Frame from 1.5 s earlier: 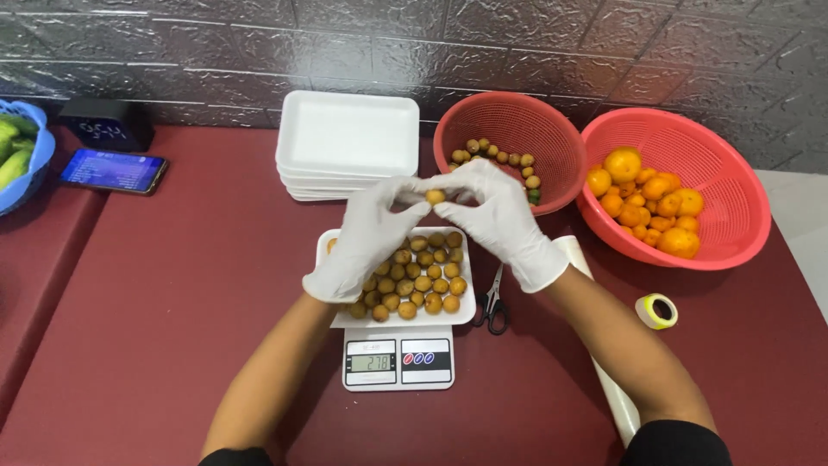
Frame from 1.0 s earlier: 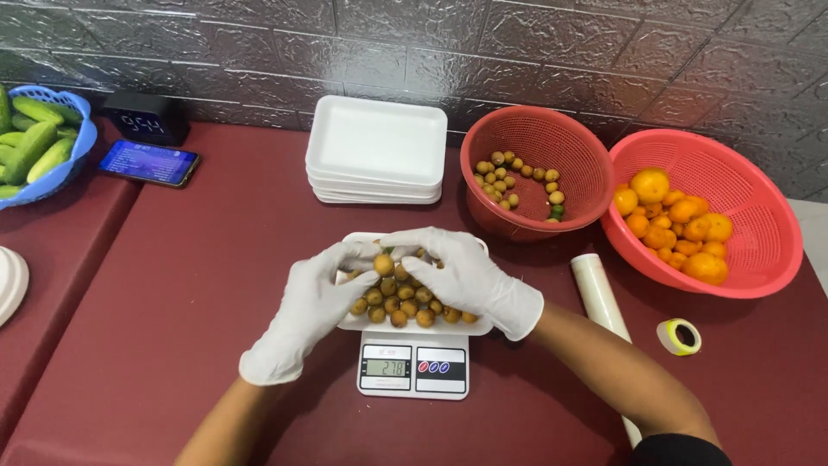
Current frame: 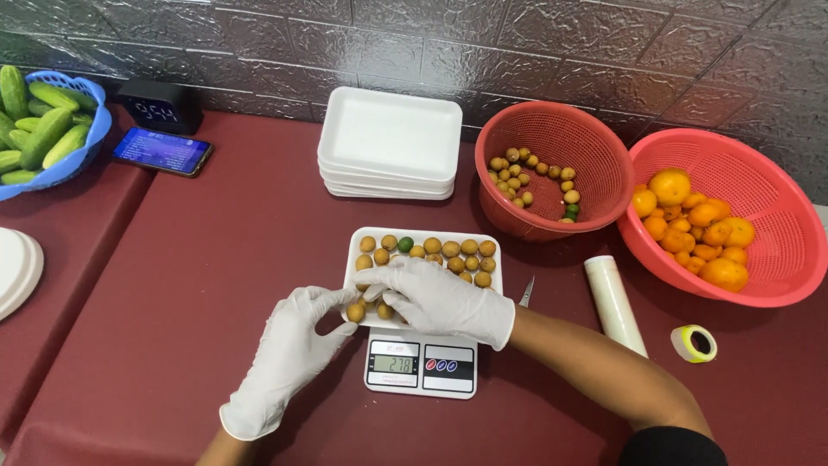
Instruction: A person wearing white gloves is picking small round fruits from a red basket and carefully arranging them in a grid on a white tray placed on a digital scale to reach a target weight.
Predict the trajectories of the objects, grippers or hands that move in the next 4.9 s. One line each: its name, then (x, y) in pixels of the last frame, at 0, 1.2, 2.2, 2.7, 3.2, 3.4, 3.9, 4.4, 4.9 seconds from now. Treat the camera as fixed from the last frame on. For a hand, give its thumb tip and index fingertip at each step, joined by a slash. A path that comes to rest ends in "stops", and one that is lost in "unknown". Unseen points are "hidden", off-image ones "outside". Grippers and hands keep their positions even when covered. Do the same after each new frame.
small round yellow-brown fruit: (356, 312) (351, 305) (351, 303) (352, 295) (352, 295) (352, 295) (352, 295) (352, 295) hidden
left hand: (352, 324)/(360, 308) (341, 318)/(354, 298) (347, 315)/(349, 302) (338, 305)/(344, 283) (338, 307)/(343, 286) (342, 308)/(345, 284) (343, 308)/(344, 282) (344, 302)/(346, 276) (351, 271)/(355, 237)
right hand: (391, 298)/(350, 289) (366, 304)/(362, 299) (398, 280)/(390, 270) (410, 273)/(397, 266) (415, 271)/(407, 260) (417, 272)/(407, 261) (431, 264)/(419, 254) (475, 232)/(456, 223) (465, 239)/(446, 230)

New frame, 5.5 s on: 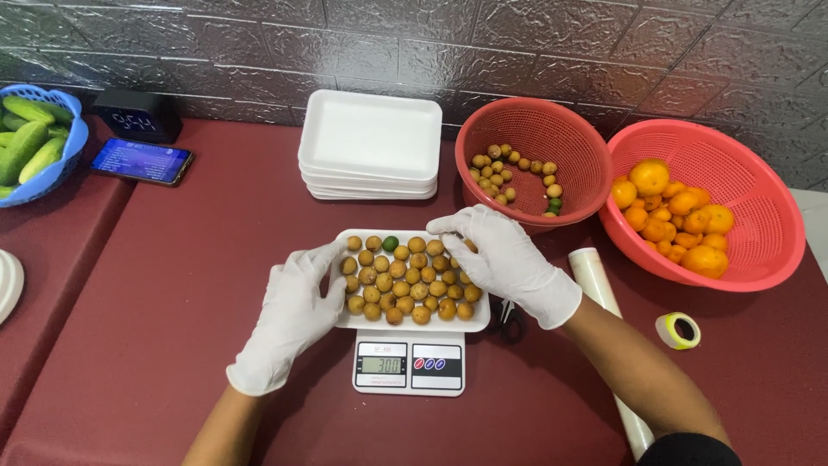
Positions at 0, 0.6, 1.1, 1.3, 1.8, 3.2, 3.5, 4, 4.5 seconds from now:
left hand: (342, 284)/(349, 246) (348, 321)/(348, 309) (363, 324)/(345, 314) (374, 331)/(346, 311) (347, 322)/(346, 311) (354, 318)/(350, 295) (355, 310)/(351, 291) (367, 315)/(365, 297) (378, 315)/(374, 296)
right hand: (447, 241)/(431, 231) (440, 246)/(423, 237) (428, 257)/(409, 244) (427, 257)/(415, 247) (431, 257)/(417, 247) (437, 276)/(426, 261) (444, 273)/(433, 259) (423, 319)/(419, 314) (456, 272)/(440, 263)

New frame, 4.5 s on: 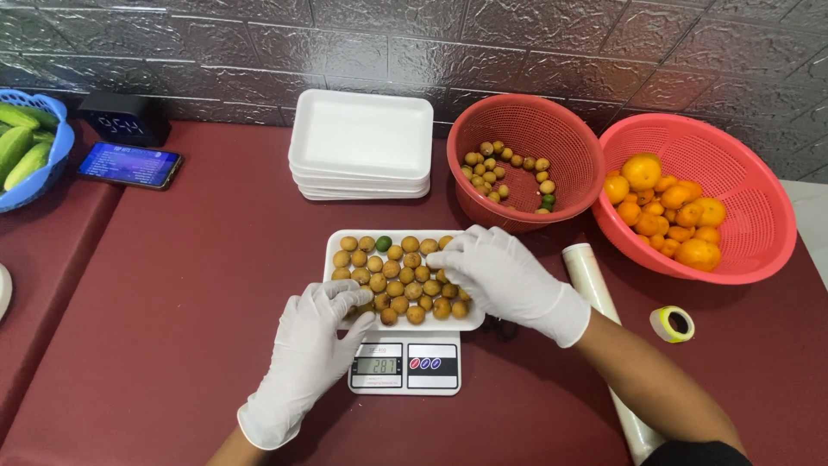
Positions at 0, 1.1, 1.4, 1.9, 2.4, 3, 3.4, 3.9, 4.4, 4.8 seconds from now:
small round yellow-brown fruit: hidden hidden hidden hidden (517, 152) (463, 172) (419, 189) (337, 286) (335, 293) (331, 302)
left hand: (371, 316)/(368, 298) (476, 182)/(485, 166) (498, 154)/(510, 145) (504, 154)/(517, 148) (507, 159)/(515, 157) (479, 155)/(498, 142) (348, 214)/(363, 197) (315, 292)/(319, 282) (315, 307)/(317, 298) (318, 308)/(320, 299)
right hand: (449, 272)/(432, 262) (526, 150)/(516, 141) (522, 153)/(513, 147) (534, 175)/(513, 152) (521, 194)/(518, 188) (492, 163)/(493, 151) (414, 198)/(413, 174) (335, 303)/(334, 280) (329, 309)/(335, 289) (329, 303)/(334, 290)

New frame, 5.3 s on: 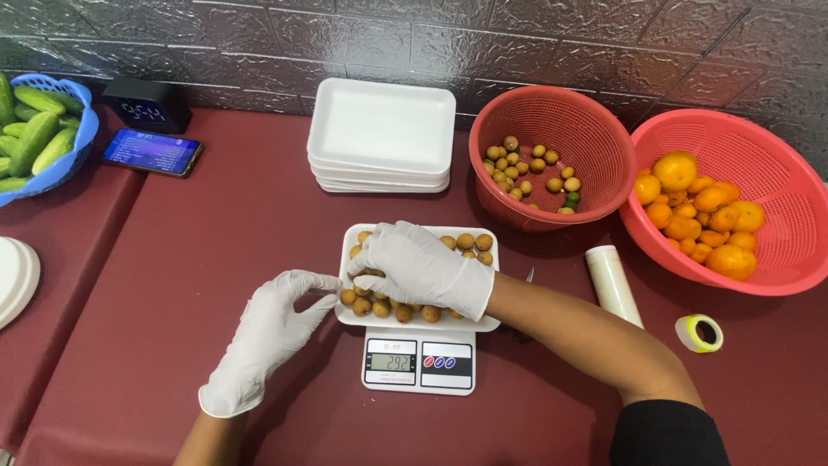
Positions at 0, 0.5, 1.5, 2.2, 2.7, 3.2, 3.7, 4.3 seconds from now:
left hand: (337, 301)/(339, 292) (343, 280)/(345, 265) (525, 173)/(537, 153) (528, 154)/(543, 147) (528, 163)/(534, 159) (549, 149)/(564, 138) (494, 205)/(515, 180) (420, 317)/(409, 299)
right hand: (355, 288)/(357, 277) (380, 262)/(380, 251) (606, 122)/(589, 109) (555, 164)/(541, 158) (551, 150)/(548, 147) (556, 144)/(541, 138) (480, 233)/(483, 217) (453, 331)/(453, 307)

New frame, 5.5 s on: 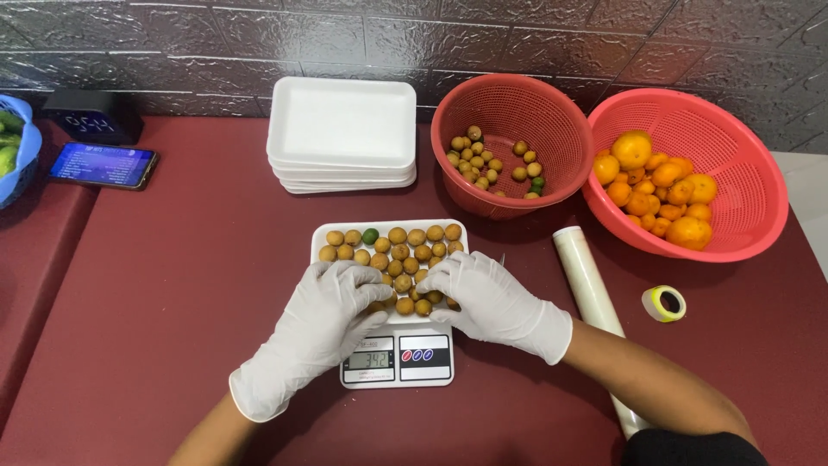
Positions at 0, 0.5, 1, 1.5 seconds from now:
left hand: (390, 318)/(386, 299) (371, 319)/(371, 296) (410, 346)/(414, 325) (409, 343)/(416, 321)
right hand: (434, 320)/(430, 292) (435, 309)/(431, 294) (447, 289)/(434, 271) (475, 275)/(448, 259)

